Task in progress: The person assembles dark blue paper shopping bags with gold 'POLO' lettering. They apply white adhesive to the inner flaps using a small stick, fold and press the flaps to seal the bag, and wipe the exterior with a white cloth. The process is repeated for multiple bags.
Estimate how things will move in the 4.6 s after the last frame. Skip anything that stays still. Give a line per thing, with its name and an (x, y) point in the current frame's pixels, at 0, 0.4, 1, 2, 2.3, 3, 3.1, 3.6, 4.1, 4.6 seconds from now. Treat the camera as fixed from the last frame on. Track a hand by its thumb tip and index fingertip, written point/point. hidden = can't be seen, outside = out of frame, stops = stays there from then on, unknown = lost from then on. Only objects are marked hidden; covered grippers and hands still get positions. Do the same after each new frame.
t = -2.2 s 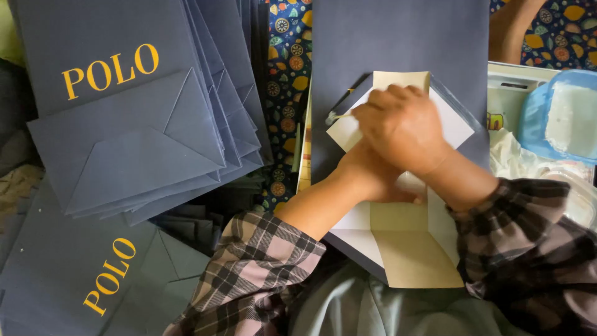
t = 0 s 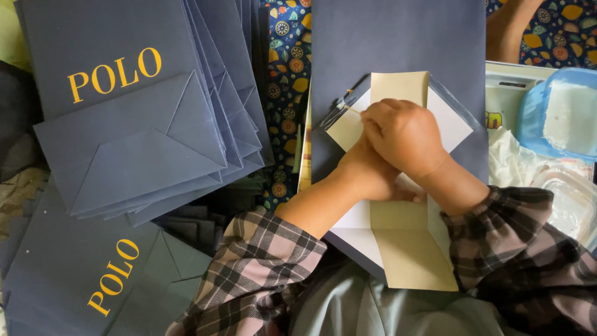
small glue stick: (353, 109) (337, 126) (359, 108) (377, 86) (377, 96) (384, 91) (377, 99) (386, 86) (336, 128) (362, 104)
left hand: (411, 177)/(424, 148) (384, 127)/(405, 115) (413, 195)/(411, 156) (417, 200)/(424, 150) (419, 198)/(420, 151) (419, 200)/(425, 151) (418, 200)/(420, 154) (418, 200)/(426, 148) (415, 181)/(425, 146) (416, 196)/(423, 149)
right hand: (365, 123)/(368, 122) (365, 148)/(370, 136) (371, 119)/(374, 117) (394, 99)/(394, 96) (385, 107)/(386, 106) (398, 101)/(396, 100) (388, 110)/(386, 107) (399, 100)/(397, 96) (422, 186)/(429, 144) (379, 119)/(382, 118)

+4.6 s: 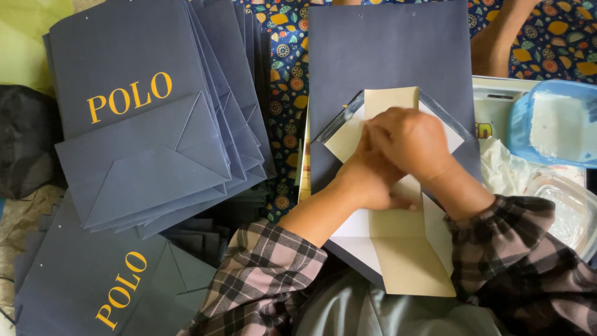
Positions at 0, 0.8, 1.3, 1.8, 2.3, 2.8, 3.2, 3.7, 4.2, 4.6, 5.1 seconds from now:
small glue stick: (358, 118) (428, 91) (562, 119) (564, 118) (563, 121) (438, 95) (389, 90) (425, 90) (386, 90) (404, 95) (383, 87)
left hand: (414, 204)/(418, 158) (413, 210)/(428, 153) (413, 208)/(428, 153) (415, 209)/(430, 154) (415, 208)/(428, 155) (413, 210)/(424, 155) stops
right hand: (375, 131)/(378, 129) (449, 103)/(437, 100) (584, 127)/(576, 125) (574, 124)/(566, 124) (576, 132)/(572, 129) (440, 107)/(443, 98) (398, 97)/(400, 96) (440, 91)/(440, 98) (407, 90)/(396, 97) (419, 91)/(420, 99) (400, 89)/(398, 93)

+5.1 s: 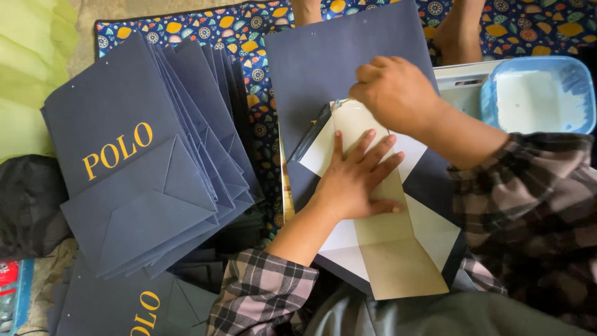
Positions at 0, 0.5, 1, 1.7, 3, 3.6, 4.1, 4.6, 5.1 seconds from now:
dark blue POLO paper bag: (363, 147) (362, 147) (363, 146) (363, 144) (360, 136) (363, 131) (367, 147) stops
small glue stick: (345, 101) (370, 96) (389, 96) (371, 110) (541, 175) (568, 210) stops
left hand: (399, 212)/(401, 156) (398, 212)/(401, 156) (397, 212)/(402, 155) (397, 213)/(401, 157) (314, 170)/(300, 120) (315, 168)/(303, 152) (318, 176)/(319, 167) (317, 187)/(333, 182) (346, 191)/(351, 177)
right hand: (367, 97)/(366, 102) (392, 85)/(390, 95) (402, 84)/(407, 96) (381, 103)/(389, 109) (562, 182)/(564, 186) (477, 173)/(482, 155) (438, 157)/(415, 137) (434, 163)/(418, 165) (401, 169)/(400, 151)

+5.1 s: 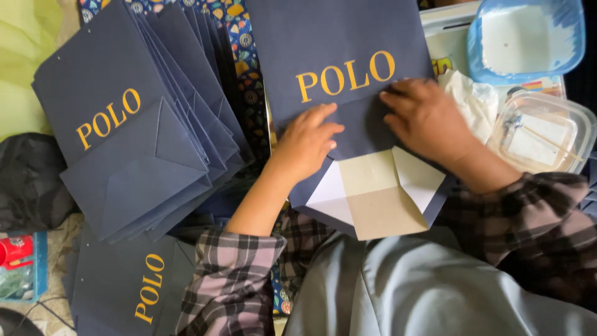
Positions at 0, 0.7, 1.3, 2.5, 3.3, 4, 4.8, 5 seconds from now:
white cloth: (471, 101) (458, 86) (464, 82) (415, 88) (392, 132) (275, 120) (387, 109) (409, 95)
left hand: (333, 143)/(338, 129) (344, 152)/(355, 122) (344, 151)/(356, 121) (344, 152)/(342, 110) (340, 148)/(337, 103) (310, 157)/(305, 94) (337, 159)/(329, 100) (346, 154)/(337, 105)
right hand: (387, 116)/(385, 97) (442, 116)/(441, 95) (478, 98)/(469, 99) (424, 106)/(410, 94) (400, 160)/(384, 144) (307, 144)/(299, 133) (387, 147)/(381, 121) (405, 140)/(401, 106)

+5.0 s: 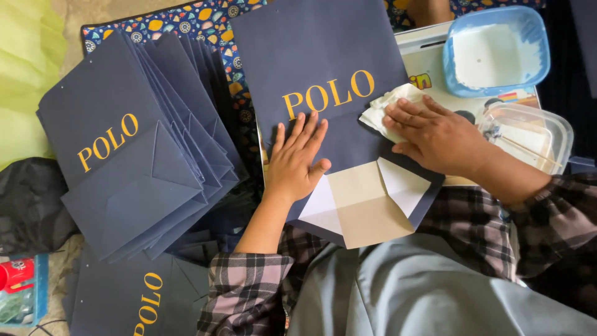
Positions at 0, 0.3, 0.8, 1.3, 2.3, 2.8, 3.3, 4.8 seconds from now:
dark blue POLO paper bag: (335, 115) (336, 115) (333, 115) (336, 112) (306, 83) (293, 76) (299, 71) (290, 77)
small glue stick: (525, 148) (525, 148) (525, 148) (525, 148) (525, 148) (525, 148) (531, 142) (414, 105)
white cloth: (390, 110) (385, 144) (398, 103) (436, 129) (439, 117) stops
left hand: (333, 168)/(323, 122) (336, 164)/(325, 126) (335, 158)/(325, 124) (332, 150)/(324, 120) (380, 177)/(386, 133) (368, 155)/(380, 126) (370, 148)/(386, 129) (378, 164)/(382, 135)
right hand: (390, 152)/(385, 121) (383, 184)/(377, 152) (392, 139)/(392, 110) (436, 161)/(431, 133) (518, 142)/(521, 125) (556, 153)/(560, 140) (548, 153)/(558, 143) (428, 107)/(433, 120)

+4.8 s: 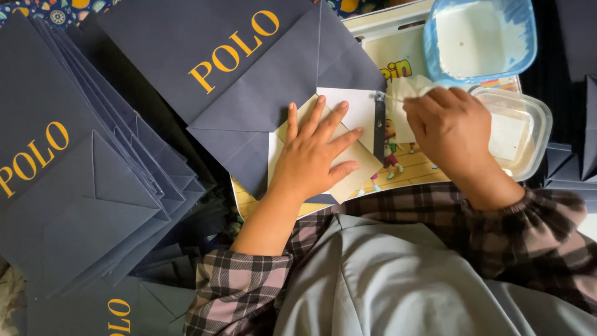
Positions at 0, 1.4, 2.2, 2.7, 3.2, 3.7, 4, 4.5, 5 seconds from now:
small glue stick: (395, 99) (395, 95) (394, 97) (398, 142) (397, 144) (398, 123) (396, 175) (388, 161) (395, 164)
right hand: (409, 101)/(415, 114) (415, 98)/(419, 114) (413, 100)/(413, 107) (414, 148)/(421, 159) (414, 154)/(420, 162) (415, 132)/(413, 133) (414, 177)/(415, 184) (405, 164)/(410, 167) (411, 161)/(412, 166)

